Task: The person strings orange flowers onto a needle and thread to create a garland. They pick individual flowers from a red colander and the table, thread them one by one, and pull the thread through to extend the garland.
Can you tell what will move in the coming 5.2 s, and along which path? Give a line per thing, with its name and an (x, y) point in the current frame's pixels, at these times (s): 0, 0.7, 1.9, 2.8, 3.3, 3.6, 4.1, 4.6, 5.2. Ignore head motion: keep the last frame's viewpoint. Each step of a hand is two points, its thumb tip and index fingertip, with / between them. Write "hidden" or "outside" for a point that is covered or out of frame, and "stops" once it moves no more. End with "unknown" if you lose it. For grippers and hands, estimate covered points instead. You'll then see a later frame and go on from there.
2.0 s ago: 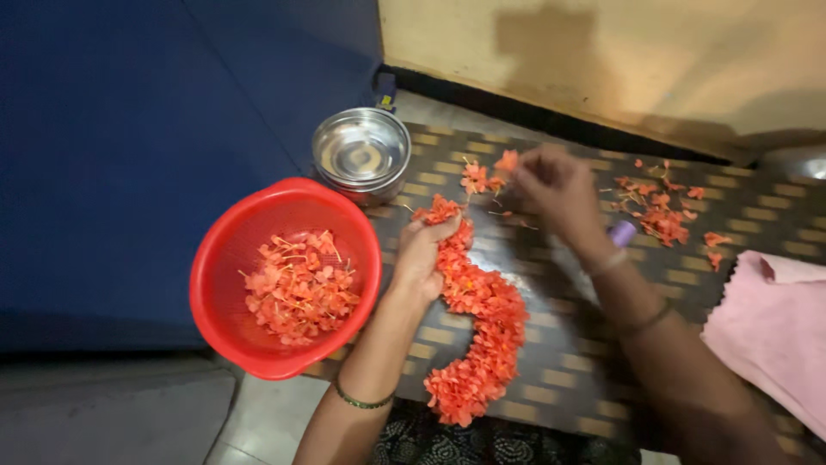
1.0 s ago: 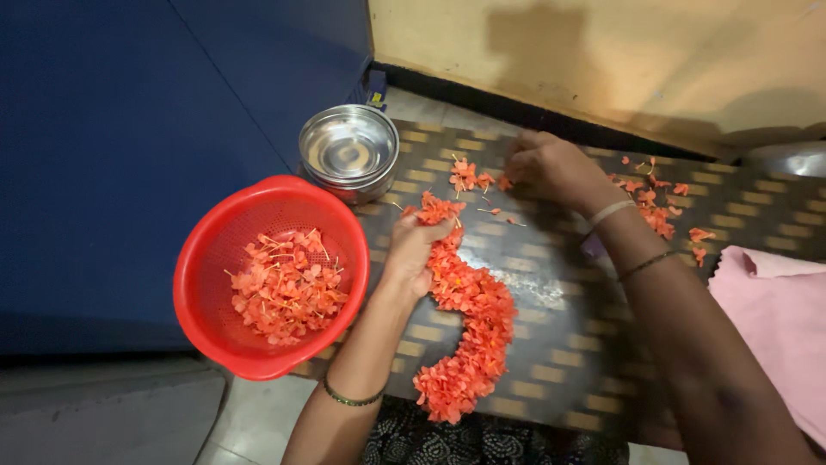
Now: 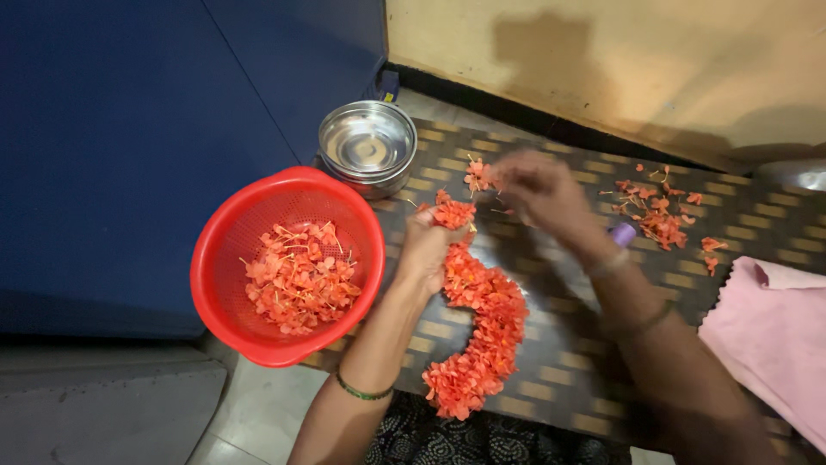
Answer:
right hand: (500, 187)/(487, 179) (541, 182)/(537, 175) (484, 220)/(479, 212) (596, 203)/(594, 186) (541, 202)/(545, 202) (485, 219)/(486, 212) (479, 223)/(474, 209) (499, 170)/(500, 162) (486, 178)/(490, 177)

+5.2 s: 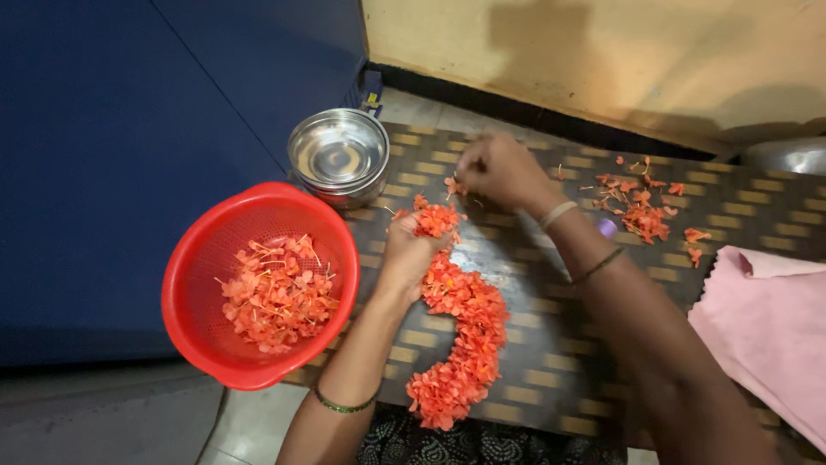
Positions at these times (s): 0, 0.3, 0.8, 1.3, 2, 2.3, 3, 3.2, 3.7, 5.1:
orange flower: hidden hidden hidden hidden hidden (472, 176) (496, 180) (486, 217) (453, 232) hidden
right hand: (464, 178)/(467, 177) (508, 170)/(504, 159) (530, 184)/(520, 181) (461, 221)/(454, 213) (480, 189)/(481, 181) (490, 174)/(484, 168) (516, 188)/(507, 176) (495, 213)/(486, 205) (453, 224)/(447, 187) (483, 192)/(472, 181)

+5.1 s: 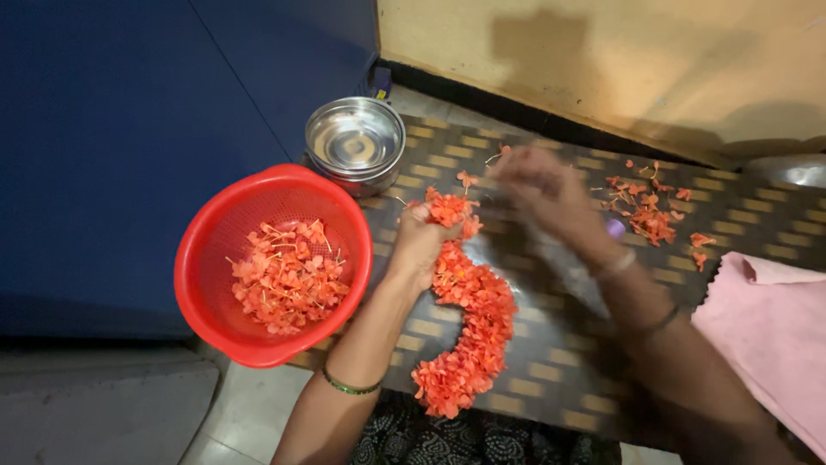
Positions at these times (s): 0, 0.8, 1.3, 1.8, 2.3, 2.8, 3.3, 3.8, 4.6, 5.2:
orange flower: (467, 180) (467, 180) (467, 180) (467, 180) (467, 180) (467, 180) (467, 180) (467, 180) (462, 177) (448, 211)
orange flower: hidden (514, 170) (514, 170) (505, 174) (462, 216) hidden hidden hidden hidden hidden
left hand: (463, 222)/(465, 207) (459, 211)/(455, 193) (461, 217)/(460, 200) (463, 221)/(464, 205) (457, 211)/(455, 196) (455, 211)/(453, 196) (454, 215)/(454, 196) (455, 209)/(451, 193) (446, 217)/(450, 197) (448, 208)/(445, 193)
right hand: (501, 186)/(491, 175) (471, 204)/(467, 196) (480, 212)/(468, 203) (507, 173)/(518, 171) (467, 212)/(466, 203) (472, 223)/(461, 203) (493, 172)/(500, 168) (463, 209)/(461, 199) (469, 180)/(479, 181) (455, 207)/(450, 192)

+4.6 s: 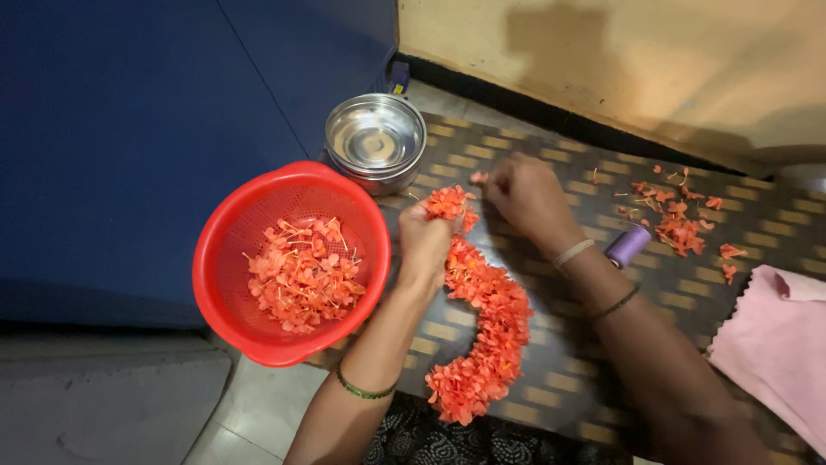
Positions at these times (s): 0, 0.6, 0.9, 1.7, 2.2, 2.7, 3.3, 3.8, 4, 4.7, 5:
orange flower: (479, 178) (465, 214) hidden hidden hidden hidden hidden hidden hidden hidden hidden
orange flower: hidden hidden hidden (512, 182) (509, 182) (505, 181) (489, 201) (469, 213) hidden hidden hidden
left hand: (460, 218)/(465, 199) (463, 210)/(460, 194) (464, 209)/(462, 195) (456, 220)/(460, 197) (448, 220)/(452, 197) (453, 211)/(454, 194) (476, 216)/(478, 195) (467, 209)/(461, 193) (463, 207)/(459, 193) (478, 231)/(489, 207) (479, 227)/(491, 211)
right hand: (486, 182)/(496, 184) (472, 209)/(468, 194) (479, 222)/(465, 202) (554, 189)/(542, 181) (479, 194)/(476, 191) (521, 180)/(513, 176) (487, 216)/(487, 176) (479, 211)/(492, 166) (484, 215)/(490, 162) (524, 217)/(518, 221) (534, 221)/(527, 217)

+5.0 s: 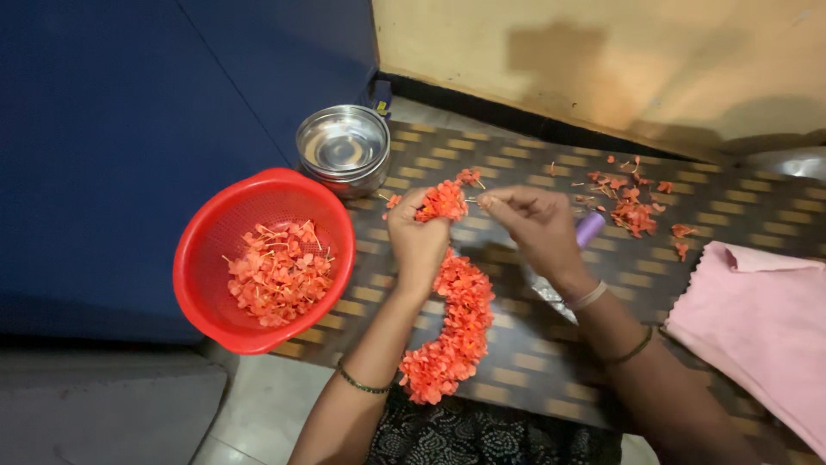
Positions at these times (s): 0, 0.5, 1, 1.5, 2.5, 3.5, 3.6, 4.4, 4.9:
left hand: (442, 214)/(451, 198) (455, 218)/(452, 199) (444, 232)/(459, 210) (445, 224)/(458, 210) (454, 218)/(459, 194) (443, 234)/(463, 222) (442, 230)/(461, 219) (468, 222)/(469, 206) (463, 228)/(462, 223)
right hand: (489, 204)/(483, 201) (482, 217)/(475, 211) (482, 214)/(479, 208) (483, 208)/(480, 213) (535, 176)/(506, 207) (545, 175)/(465, 207) (544, 175)/(468, 206) (514, 198)/(490, 197) (599, 178)/(598, 173)

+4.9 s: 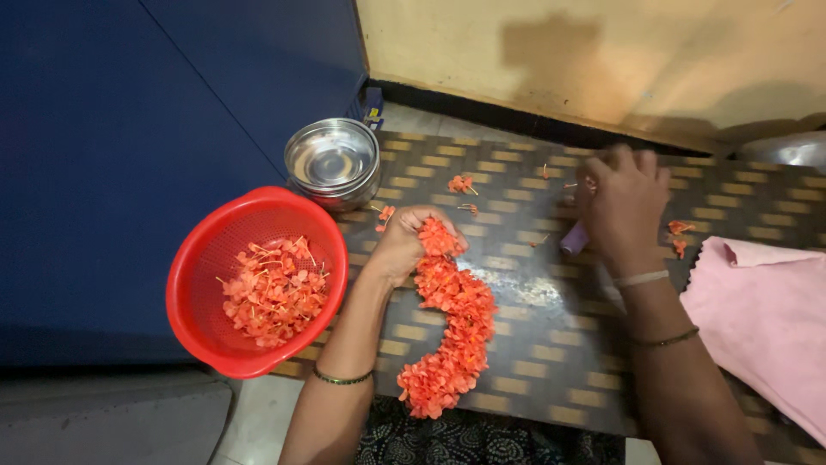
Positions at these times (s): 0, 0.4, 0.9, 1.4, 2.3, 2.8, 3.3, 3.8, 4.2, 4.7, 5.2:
orange flower: hidden hidden hidden hidden hidden hidden hidden (490, 188) (477, 199) (460, 213) (450, 218)
left hand: (453, 238)/(451, 233) (448, 240)/(448, 233) (456, 277)/(472, 270) (434, 260)/(452, 248) (442, 231)/(443, 219) (442, 228)/(445, 221) (441, 234)/(445, 212) (437, 228)/(442, 205) (432, 217)/(437, 208) (432, 213)/(429, 206) (443, 224)/(442, 208)
right hand: (585, 181)/(584, 176) (487, 222)/(490, 238) (462, 206)/(428, 202) (449, 200)/(440, 194) (477, 222)/(468, 213) (466, 218)/(455, 221) (468, 215)/(459, 215) (482, 212)/(487, 204) (475, 196)/(477, 193) (459, 216)/(453, 210) (452, 227)/(449, 219)

